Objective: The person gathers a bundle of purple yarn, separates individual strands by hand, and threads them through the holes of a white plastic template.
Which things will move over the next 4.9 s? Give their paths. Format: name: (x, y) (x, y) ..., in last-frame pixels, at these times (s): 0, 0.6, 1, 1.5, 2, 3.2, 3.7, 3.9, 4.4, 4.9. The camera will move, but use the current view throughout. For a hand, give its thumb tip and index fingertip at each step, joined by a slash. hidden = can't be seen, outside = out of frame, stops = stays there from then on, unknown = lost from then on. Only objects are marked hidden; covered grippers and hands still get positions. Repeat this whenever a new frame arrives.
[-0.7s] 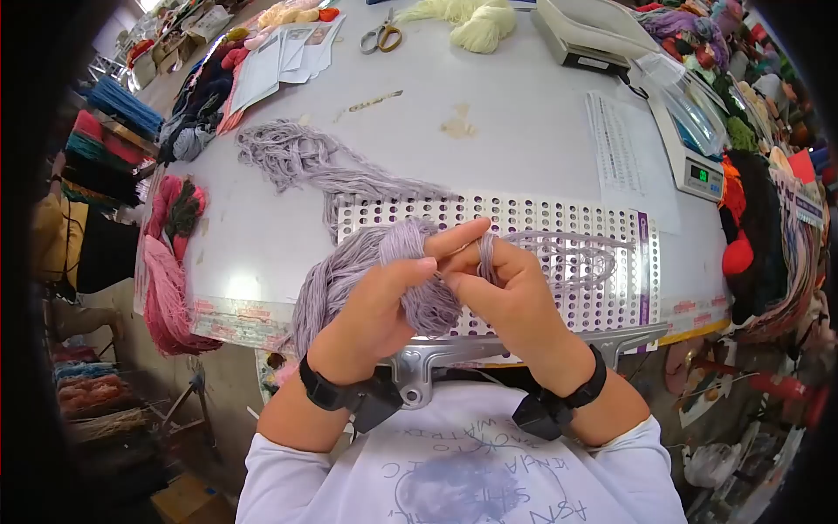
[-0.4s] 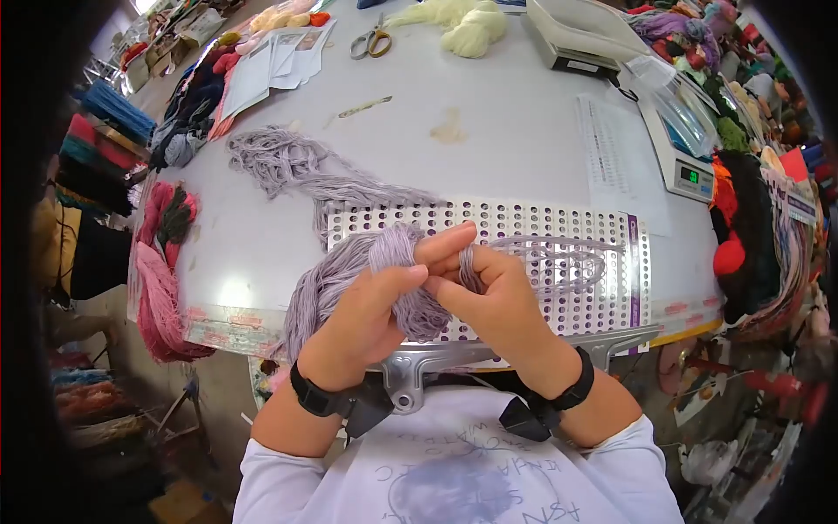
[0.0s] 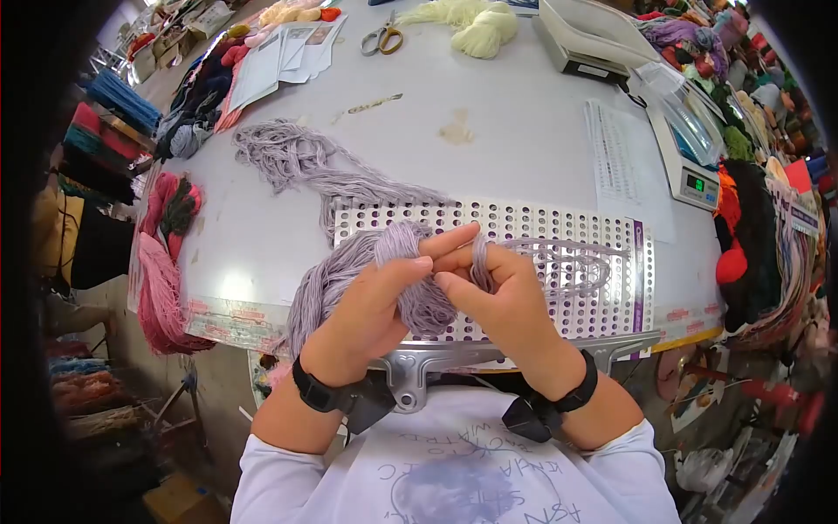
large purple yarn bundle: (364, 262) (334, 261) (236, 300) (358, 223) (364, 222) (336, 221) (363, 192) (394, 226) (342, 237) (346, 254)
thin bunch of purple yarn strands: (547, 252) (549, 253) (662, 296) (580, 228) (571, 227) (398, 178) (398, 122) (397, 122) (396, 112) (396, 112)
left hand: (421, 261)/(466, 239) (259, 211)/(257, 227) (155, 197)/(167, 171) (465, 209)/(468, 204) (475, 206)/(477, 211) (319, 125)/(313, 131) (369, 122)/(369, 105) (406, 171)/(425, 172) (401, 208)/(433, 201) (398, 236)/(452, 224)
right hand: (447, 276)/(442, 275) (606, 304)/(607, 307) (779, 283)/(768, 273) (481, 204)/(483, 213) (489, 218)/(488, 215) (497, 218)/(499, 205) (493, 213)/(493, 200) (472, 200)/(472, 192) (463, 159)/(464, 161) (446, 257)/(441, 264)

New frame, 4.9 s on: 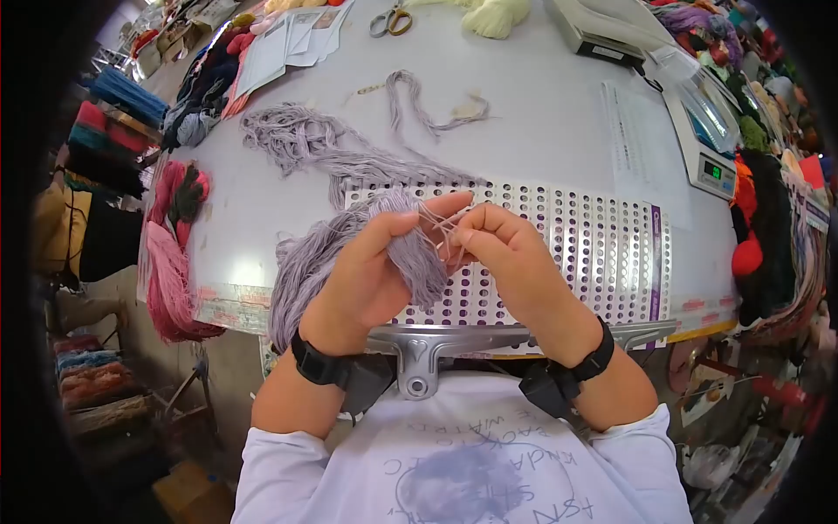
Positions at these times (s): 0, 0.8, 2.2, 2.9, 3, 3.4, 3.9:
large purple yarn bundle: (354, 233) (351, 232) (357, 234) (350, 236) (343, 241) (245, 251) (325, 189)
thin bunch of purple yarn strands: (443, 225) (436, 231) (450, 255) (446, 244) (467, 244) (609, 251) (686, 244)
left hand: (409, 213)/(465, 202) (390, 221)/(448, 210) (427, 249)/(441, 218) (387, 230)/(421, 228) (339, 245)/(370, 254) (126, 211)/(133, 187) (453, 154)/(466, 156)
right hand: (460, 237)/(454, 243) (449, 254)/(440, 257) (436, 281)/(437, 273) (456, 277)/(452, 256) (558, 269)/(533, 245) (789, 303)/(787, 299) (588, 188)/(576, 193)

